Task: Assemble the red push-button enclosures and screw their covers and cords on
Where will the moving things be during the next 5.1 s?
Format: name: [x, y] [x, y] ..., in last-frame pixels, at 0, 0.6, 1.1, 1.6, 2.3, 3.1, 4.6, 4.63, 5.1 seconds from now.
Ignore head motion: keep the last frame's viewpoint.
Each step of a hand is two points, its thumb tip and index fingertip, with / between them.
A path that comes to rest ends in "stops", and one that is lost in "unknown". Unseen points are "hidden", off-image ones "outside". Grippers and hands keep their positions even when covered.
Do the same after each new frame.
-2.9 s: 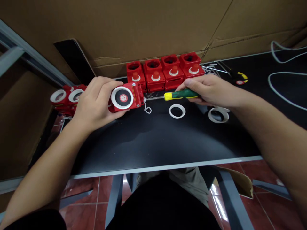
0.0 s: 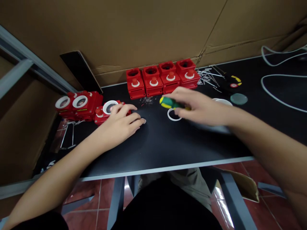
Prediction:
green and yellow screwdriver: [174, 104] [162, 111] [150, 118] stops
white cord: [142, 122] [147, 126] [142, 123] [149, 130] [124, 115] [147, 129] [140, 136] [140, 137] [136, 132]
small metal hammer: hidden hidden hidden hidden [226, 50] [161, 121] [159, 124] [159, 124] [156, 118]
left hand: [138, 124]/[144, 123] [141, 126]/[143, 129] [134, 126]/[141, 132] [143, 129]/[142, 128] [118, 121]/[113, 109] [141, 131]/[137, 133] [150, 138]/[149, 134] [151, 140]/[150, 133] [147, 133]/[147, 135]
right hand: [172, 111]/[164, 104] [149, 130]/[146, 124] [149, 121]/[151, 123] [210, 65]/[202, 66] [220, 52]/[222, 53] [145, 137]/[151, 135] [145, 140]/[154, 139] [145, 141]/[154, 140] [151, 124]/[152, 135]

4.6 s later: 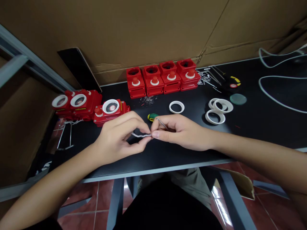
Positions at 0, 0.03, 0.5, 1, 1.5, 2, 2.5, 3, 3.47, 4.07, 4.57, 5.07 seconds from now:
white cord: [141, 135] [142, 137] [137, 132] [139, 130] [149, 131] [149, 129] [141, 127] [148, 129] [147, 126] [141, 121] [139, 127] [148, 117]
small metal hammer: [162, 123] [162, 123] [159, 117] [154, 128] [153, 133] [153, 130] [152, 130] [151, 131] [152, 131] [155, 125] [157, 127] [160, 129]
left hand: [152, 138]/[152, 134] [153, 140]/[153, 133] [149, 133]/[149, 135] [152, 131]/[148, 136] [152, 132]/[150, 136] [154, 132]/[154, 130] [152, 129]/[149, 131] [147, 131]/[148, 131] [142, 129]/[143, 128] [128, 106]/[123, 115] [124, 113]/[141, 112] [150, 128]/[151, 131]
right hand: [148, 140]/[156, 139] [148, 141]/[156, 140] [154, 123]/[154, 135] [156, 135]/[157, 143] [156, 138]/[158, 145] [158, 135]/[151, 135] [158, 133]/[154, 132] [156, 134]/[159, 137] [156, 135]/[163, 141] [157, 129]/[156, 131] [156, 142]/[143, 139] [158, 115]/[149, 113]

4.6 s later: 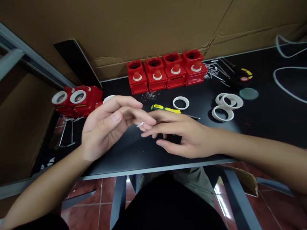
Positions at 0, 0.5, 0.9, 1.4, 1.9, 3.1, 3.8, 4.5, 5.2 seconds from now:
white cord: [141, 125] [150, 114] [147, 114] [148, 112] [147, 124] [158, 113] [153, 119] [155, 123] [148, 122]
small metal hammer: [160, 124] [163, 127] [149, 124] [142, 120] [159, 128] [161, 126] [158, 128] [160, 128] hidden
left hand: [123, 110]/[142, 108] [152, 126]/[153, 129] [148, 122]/[158, 118] [149, 124]/[161, 114] [154, 127]/[156, 123] [145, 123]/[151, 121] [149, 126]/[147, 126] [151, 131]/[150, 132] [148, 126]/[154, 124]
right hand: [159, 141]/[145, 137] [161, 112]/[152, 110] [155, 126]/[152, 126] [148, 127]/[147, 129] [157, 120]/[147, 117] [160, 110]/[155, 105] [159, 124]/[154, 114] [157, 125]/[159, 122] [154, 126]/[156, 129]

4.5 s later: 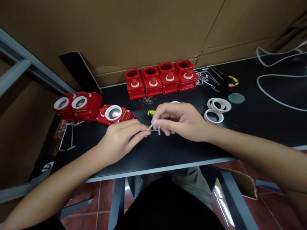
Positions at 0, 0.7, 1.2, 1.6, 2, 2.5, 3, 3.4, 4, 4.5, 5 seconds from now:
white cord: [152, 126] [145, 125] [148, 131] [149, 133] [149, 130] stops
left hand: [148, 133]/[147, 134] [145, 129]/[151, 127] [151, 134]/[149, 136] [155, 137]/[148, 141] [154, 133]/[149, 137] [153, 132]/[148, 135] [150, 130]/[148, 134] [151, 131]/[147, 135] [148, 132]/[151, 128] [149, 133]/[148, 133] [151, 133]/[147, 133]
right hand: [153, 127]/[155, 125] [150, 129]/[152, 132] [152, 136]/[153, 138] [152, 136]/[156, 137] [150, 135]/[154, 129] [150, 130]/[153, 129] [152, 130]/[151, 130] [154, 130]/[154, 132] [150, 134]/[151, 134] stops

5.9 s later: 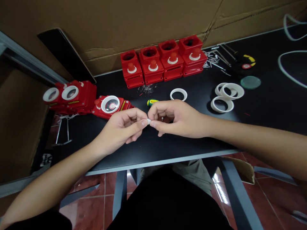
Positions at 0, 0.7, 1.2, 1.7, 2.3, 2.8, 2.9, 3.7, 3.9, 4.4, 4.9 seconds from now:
left hand: [158, 122]/[146, 127] [155, 119]/[144, 124] [158, 125]/[143, 129] [156, 122]/[150, 126] [155, 122]/[147, 125] [154, 126]/[152, 128] [154, 129]/[153, 130] [164, 126]/[148, 130] [164, 124]/[148, 129] [159, 123]/[149, 129] [155, 128]/[148, 128]
right hand: [148, 132]/[152, 126] [155, 118]/[150, 118] [158, 120]/[155, 120] [157, 116]/[153, 118] [155, 118]/[153, 119] [158, 121]/[156, 120] [157, 122]/[156, 121] [158, 122]/[158, 122] [156, 123]/[156, 124] [157, 122]/[156, 120] [158, 116]/[157, 118]

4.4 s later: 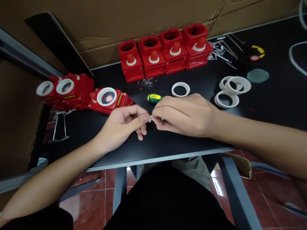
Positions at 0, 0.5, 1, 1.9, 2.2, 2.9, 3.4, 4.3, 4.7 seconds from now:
small metal hammer: hidden hidden hidden [147, 117] [150, 118] [155, 120] [155, 119] [156, 118] [159, 118]
left hand: [159, 119]/[149, 125] [155, 124]/[148, 124] [153, 124]/[146, 123] [154, 124]/[152, 112] [152, 121]/[153, 119] [154, 117]/[149, 125] [148, 118]/[148, 129] [151, 119]/[148, 130] [154, 122]/[151, 132]
right hand: [157, 117]/[157, 115] [159, 111]/[158, 113] [161, 111]/[160, 114] [160, 111]/[160, 113] [160, 111]/[161, 113] [156, 116]/[149, 112] [158, 115]/[156, 117] [155, 121]/[148, 113] [157, 118]/[157, 120]

